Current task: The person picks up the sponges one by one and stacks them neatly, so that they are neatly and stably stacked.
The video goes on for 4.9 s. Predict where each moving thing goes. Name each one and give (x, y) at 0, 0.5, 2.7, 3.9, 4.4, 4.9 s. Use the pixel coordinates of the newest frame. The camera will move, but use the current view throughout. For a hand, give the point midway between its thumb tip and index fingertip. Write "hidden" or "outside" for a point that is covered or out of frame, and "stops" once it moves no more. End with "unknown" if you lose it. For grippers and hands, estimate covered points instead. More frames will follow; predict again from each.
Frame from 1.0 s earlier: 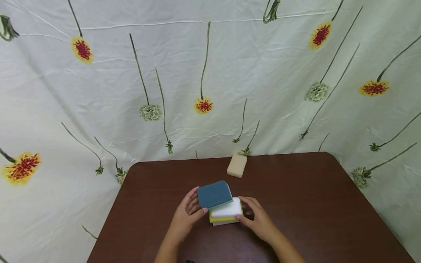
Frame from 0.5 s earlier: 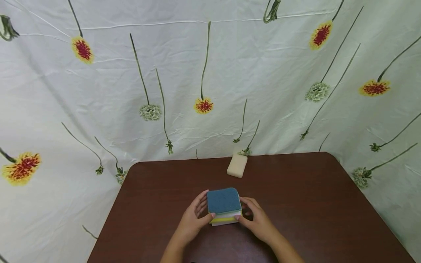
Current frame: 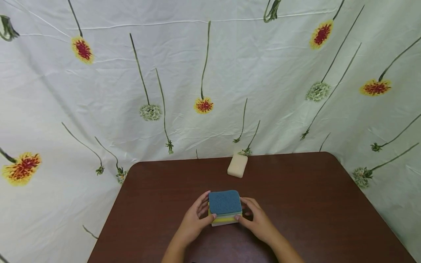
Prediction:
beige sponge: (237, 165) (237, 165) (238, 165) (239, 169) (243, 171) (245, 170)
right hand: (227, 206) (227, 205) (229, 175) (236, 174) (241, 175) (245, 174)

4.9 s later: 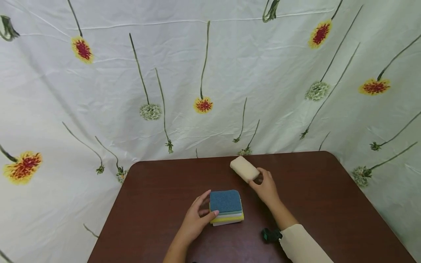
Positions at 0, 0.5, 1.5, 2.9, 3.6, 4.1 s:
beige sponge: (245, 169) (243, 170) (232, 187) (226, 200) stops
right hand: (244, 173) (245, 175) (237, 189) (232, 197) stops

